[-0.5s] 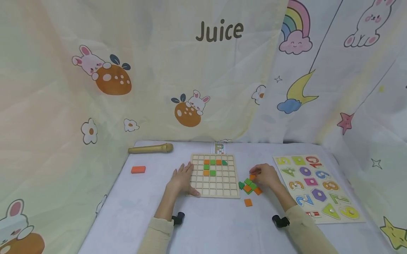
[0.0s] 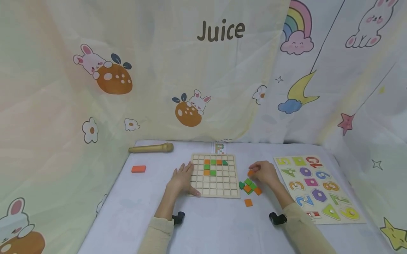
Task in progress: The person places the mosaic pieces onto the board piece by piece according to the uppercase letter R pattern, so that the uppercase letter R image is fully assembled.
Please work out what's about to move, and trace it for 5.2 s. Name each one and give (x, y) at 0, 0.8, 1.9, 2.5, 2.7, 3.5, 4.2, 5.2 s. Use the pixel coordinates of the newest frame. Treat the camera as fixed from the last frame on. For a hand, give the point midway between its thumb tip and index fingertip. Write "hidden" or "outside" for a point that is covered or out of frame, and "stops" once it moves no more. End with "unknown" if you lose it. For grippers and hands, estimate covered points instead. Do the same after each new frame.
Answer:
orange square tile: (251, 173) (229, 170) (219, 172) stops
dark green quarter-circle tile: (242, 186) (242, 186) (242, 186) (242, 186) (242, 186) (242, 183) (240, 179) (235, 169)
right hand: (252, 174) (231, 167) (221, 170) (227, 168) (230, 169) (241, 183) (239, 172) (236, 168)

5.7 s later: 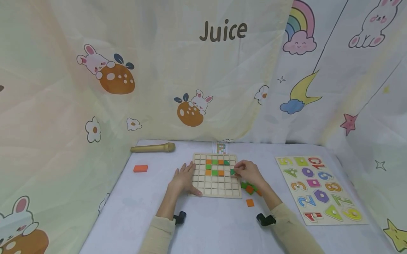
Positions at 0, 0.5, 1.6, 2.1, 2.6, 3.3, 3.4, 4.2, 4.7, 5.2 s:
light green square tile: hidden hidden hidden hidden (251, 183) (248, 178) (247, 177) (231, 176) (220, 176) (212, 177)
right hand: (236, 170) (232, 171) (233, 171) (241, 172) (250, 179) (249, 174) (248, 173) (234, 171) (223, 171) (214, 173)

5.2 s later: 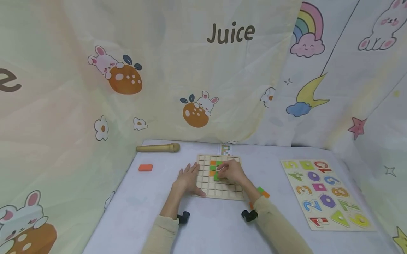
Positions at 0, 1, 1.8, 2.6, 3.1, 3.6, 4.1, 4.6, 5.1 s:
orange square tile: (254, 192) (254, 192) (254, 192) (254, 191) (249, 183) (239, 176) (230, 176) (220, 179) (219, 180)
right hand: (219, 174) (215, 177) (233, 174) (253, 190) (250, 179) (240, 172) (231, 172) (222, 175) (221, 177)

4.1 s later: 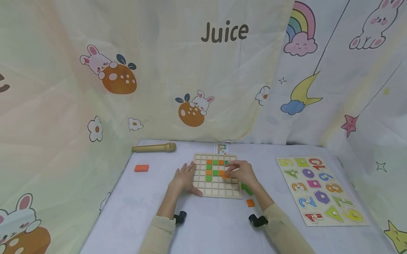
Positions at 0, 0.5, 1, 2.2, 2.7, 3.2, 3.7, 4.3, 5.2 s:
orange square tile: (226, 175) (216, 179) stops
light green square tile: (244, 186) (244, 186) (244, 186) (244, 186) (244, 186) (245, 186) (245, 186) (238, 183) (226, 184)
right hand: (227, 171) (218, 174) (217, 176) (237, 173) (246, 183) (246, 186) (246, 186) (240, 179) (226, 181)

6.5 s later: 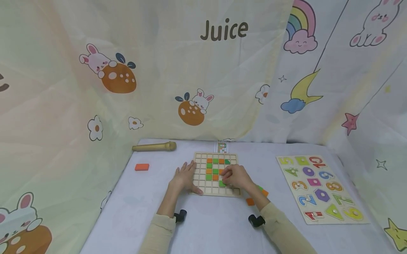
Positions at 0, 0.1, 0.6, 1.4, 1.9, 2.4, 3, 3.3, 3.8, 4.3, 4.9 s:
orange square tile: (251, 202) (251, 202) (251, 202) (251, 202) (251, 202) (251, 201) (244, 190) (240, 186) (229, 185) (219, 182) (211, 183)
right hand: (223, 180) (223, 180) (224, 180) (240, 177) (249, 194) (251, 201) (245, 185) (241, 182) (231, 180) (221, 179) (212, 180)

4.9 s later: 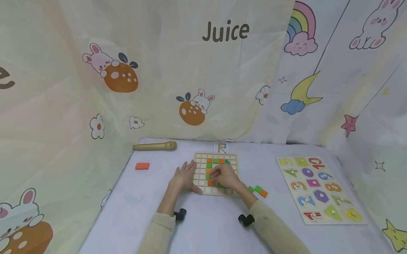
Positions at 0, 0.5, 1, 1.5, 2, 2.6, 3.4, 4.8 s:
light green square tile: (251, 189) (251, 189) (251, 189) (251, 189) (251, 192) (257, 198) (255, 192) (229, 183)
right hand: (212, 179) (210, 181) (216, 177) (232, 177) (247, 187) (251, 190) (256, 194) (231, 181)

